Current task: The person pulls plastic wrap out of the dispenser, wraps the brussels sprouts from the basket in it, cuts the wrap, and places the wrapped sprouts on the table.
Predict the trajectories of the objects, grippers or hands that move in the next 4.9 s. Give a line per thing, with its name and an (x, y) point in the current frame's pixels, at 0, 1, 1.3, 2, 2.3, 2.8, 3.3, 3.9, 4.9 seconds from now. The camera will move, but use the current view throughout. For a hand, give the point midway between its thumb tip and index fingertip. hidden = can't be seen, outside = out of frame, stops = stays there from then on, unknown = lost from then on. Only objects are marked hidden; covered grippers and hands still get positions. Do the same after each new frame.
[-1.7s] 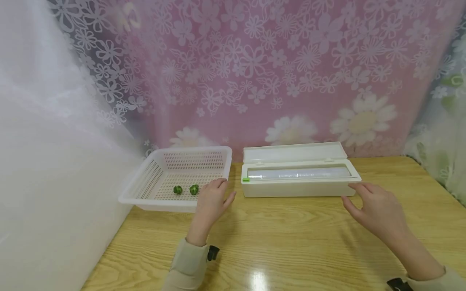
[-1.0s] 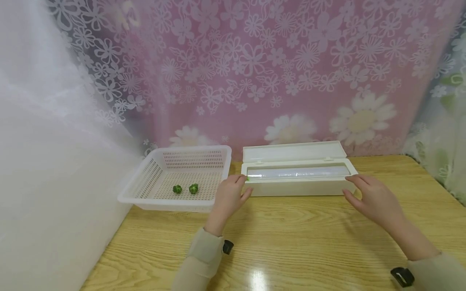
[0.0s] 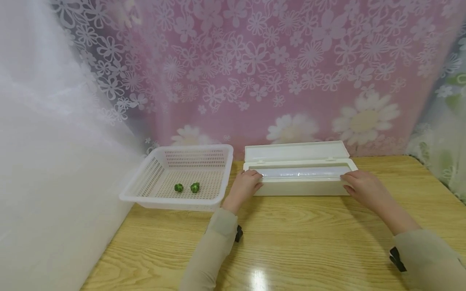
clear plastic wrap sheet: (301, 174) (302, 174) (302, 173) (301, 173) (301, 171) (302, 168) (304, 166) (306, 164) (312, 163)
left hand: (267, 181) (266, 176) (265, 173) (263, 172) (262, 167) (262, 162) (262, 158) (262, 153) (263, 150)
right hand: (342, 182) (350, 174) (349, 175) (347, 170) (349, 168) (352, 163) (357, 158) (367, 153) (383, 147)

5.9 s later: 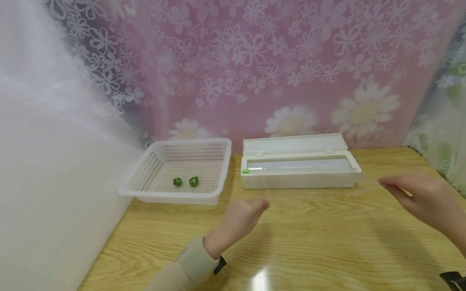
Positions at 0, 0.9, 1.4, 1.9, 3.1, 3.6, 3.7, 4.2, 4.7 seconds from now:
clear plastic wrap sheet: (312, 183) (308, 198) (307, 199) (305, 202) (305, 205) stops
left hand: (273, 206) (263, 224) (259, 222) (258, 224) (262, 225) (264, 226) (264, 225) (261, 222) (257, 198)
right hand: (386, 185) (375, 225) (364, 234) (361, 236) (358, 228) (352, 228) stops

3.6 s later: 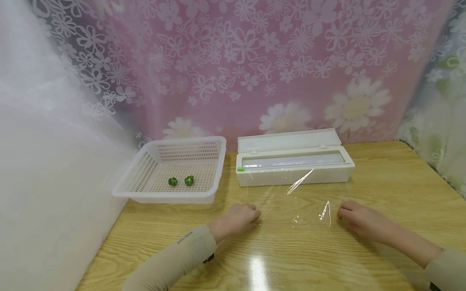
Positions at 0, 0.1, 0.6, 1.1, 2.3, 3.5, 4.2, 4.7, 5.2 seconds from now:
left hand: (260, 223) (260, 222) (257, 219) (253, 196) (199, 170) (193, 176) (194, 179) (194, 184) (196, 185)

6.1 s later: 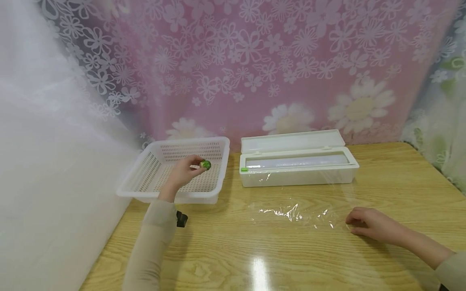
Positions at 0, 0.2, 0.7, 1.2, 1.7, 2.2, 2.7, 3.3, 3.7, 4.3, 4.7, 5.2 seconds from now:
small green sprout: (206, 165) (220, 164) (258, 173) (292, 196) (299, 206) stops
left hand: (211, 165) (225, 165) (263, 175) (295, 197) (302, 208) (300, 211) (299, 208) (294, 206) (283, 217) (270, 223) (270, 216) (270, 205)
right hand: (351, 227) (351, 227) (351, 227) (351, 227) (351, 227) (351, 227) (347, 232) (351, 225) (351, 223) (348, 219) (351, 215) (344, 207)

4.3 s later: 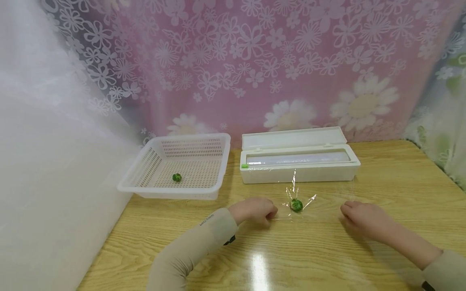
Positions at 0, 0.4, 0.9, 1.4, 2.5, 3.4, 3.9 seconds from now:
clear plastic wrap sheet: (301, 197) (301, 195) (301, 193) (299, 191) (300, 192) (303, 187) (303, 187)
left hand: (271, 220) (271, 213) (270, 202) (265, 200) (275, 198) (256, 166) (254, 164)
right hand: (348, 216) (351, 213) (345, 205) (344, 204) (336, 203) (317, 197) (303, 189)

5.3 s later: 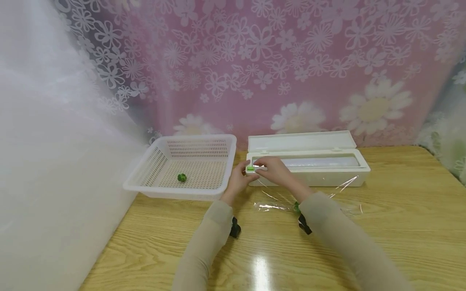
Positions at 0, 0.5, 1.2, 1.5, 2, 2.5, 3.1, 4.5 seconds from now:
green slide cutter: (250, 169) (251, 169) (251, 168) (252, 169) (253, 169) (254, 170) (255, 170) (264, 169)

